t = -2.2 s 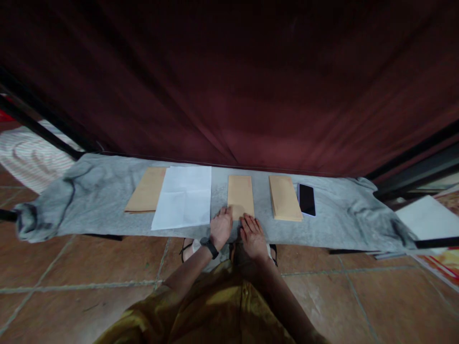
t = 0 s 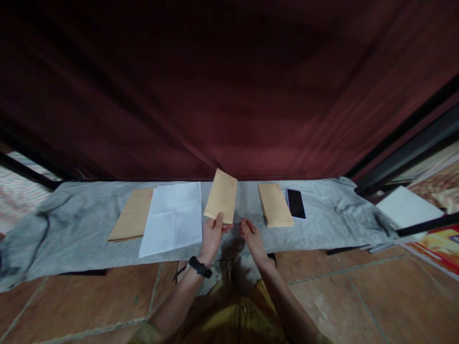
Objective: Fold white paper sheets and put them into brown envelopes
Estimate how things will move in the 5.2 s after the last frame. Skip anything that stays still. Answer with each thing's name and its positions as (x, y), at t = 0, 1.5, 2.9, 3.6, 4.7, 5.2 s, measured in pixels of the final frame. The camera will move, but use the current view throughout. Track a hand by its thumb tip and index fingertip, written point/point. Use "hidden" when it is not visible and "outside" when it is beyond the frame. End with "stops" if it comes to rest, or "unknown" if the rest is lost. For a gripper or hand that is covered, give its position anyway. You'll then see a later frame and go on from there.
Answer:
brown envelope: (222, 196) (231, 210) stops
left hand: (224, 215)/(228, 220) (233, 250)/(234, 232) (232, 252)/(231, 234) (234, 255)/(233, 236) (233, 252)/(233, 234) (233, 249)/(233, 233)
right hand: (242, 223)/(240, 221) (247, 230)/(246, 229) (234, 246)/(232, 232) (239, 248)/(238, 233) stops

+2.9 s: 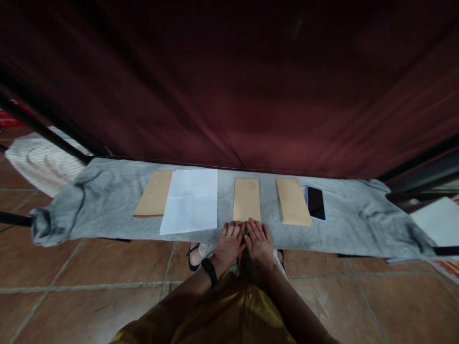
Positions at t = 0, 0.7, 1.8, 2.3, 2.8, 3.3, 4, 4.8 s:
right hand: (247, 237)/(246, 223) (252, 239)/(252, 225) (252, 238)/(255, 224) (252, 236)/(252, 223) (253, 236)/(254, 222) (257, 236)/(258, 222) (247, 237)/(247, 222) (256, 238)/(256, 223)

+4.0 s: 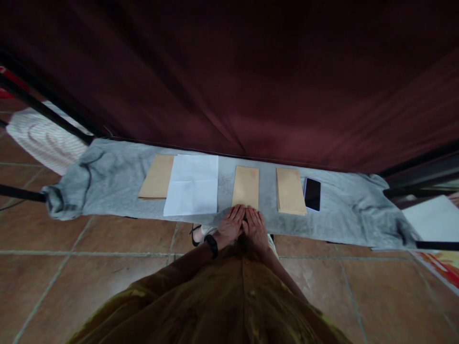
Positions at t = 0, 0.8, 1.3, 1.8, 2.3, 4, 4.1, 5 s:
left hand: (242, 226)/(246, 210) (238, 225)/(237, 209) (235, 218)/(234, 208) (234, 208)/(233, 201) (242, 206)/(238, 209) (246, 212)/(244, 210) (245, 211)/(244, 209) (246, 196)/(250, 201)
right hand: (244, 222)/(245, 209) (252, 223)/(253, 210) (254, 223)/(254, 210) (254, 222)/(254, 210) (256, 220)/(255, 209) (257, 211)/(256, 213) (261, 211)/(259, 210) (262, 208)/(256, 197)

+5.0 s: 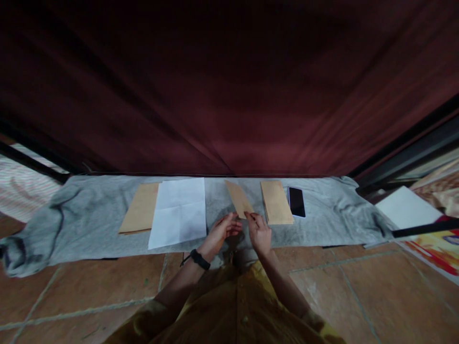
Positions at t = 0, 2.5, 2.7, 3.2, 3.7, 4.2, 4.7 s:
brown envelope: (240, 200) (241, 206) (244, 206) (236, 209) stops
left hand: (233, 214)/(238, 218) (236, 224)/(236, 223) (244, 228)/(242, 227) (233, 226)/(232, 220) unknown
right hand: (251, 223)/(244, 213) (257, 224)/(258, 225) (259, 224)/(258, 226) (292, 219)/(290, 215) (293, 219)/(292, 218) (294, 220)/(290, 219) (295, 224)/(292, 218)

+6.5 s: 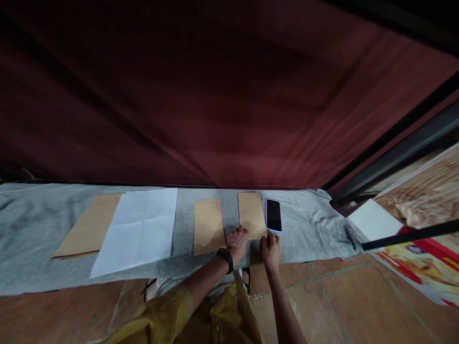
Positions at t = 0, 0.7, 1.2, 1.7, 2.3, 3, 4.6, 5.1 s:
brown envelope: (209, 226) (209, 226) (209, 225) (210, 225) (234, 214) (245, 212) (252, 215) (252, 215)
left hand: (244, 239)/(249, 235) (218, 238)/(221, 227) (196, 253)/(196, 243) (198, 254)/(204, 242) (219, 246)/(218, 229) unknown
right hand: (266, 238)/(266, 231) (261, 242)/(258, 234) (225, 246)/(224, 244) (222, 245)/(222, 244) (246, 239)/(247, 235) (261, 233)/(260, 230) (267, 232)/(266, 233) unknown

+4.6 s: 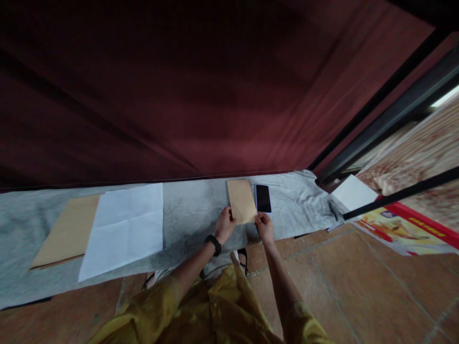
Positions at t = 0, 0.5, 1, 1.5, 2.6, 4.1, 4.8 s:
creased white paper sheet: (127, 227) (127, 227) (127, 227) (127, 227) (125, 229) (191, 222) (193, 221)
left hand: (235, 220)/(233, 210) (235, 225)/(237, 216) (229, 229)/(232, 220) (170, 251)/(175, 241) (87, 253)/(92, 245) (169, 239)/(171, 225) (188, 233)/(183, 220)

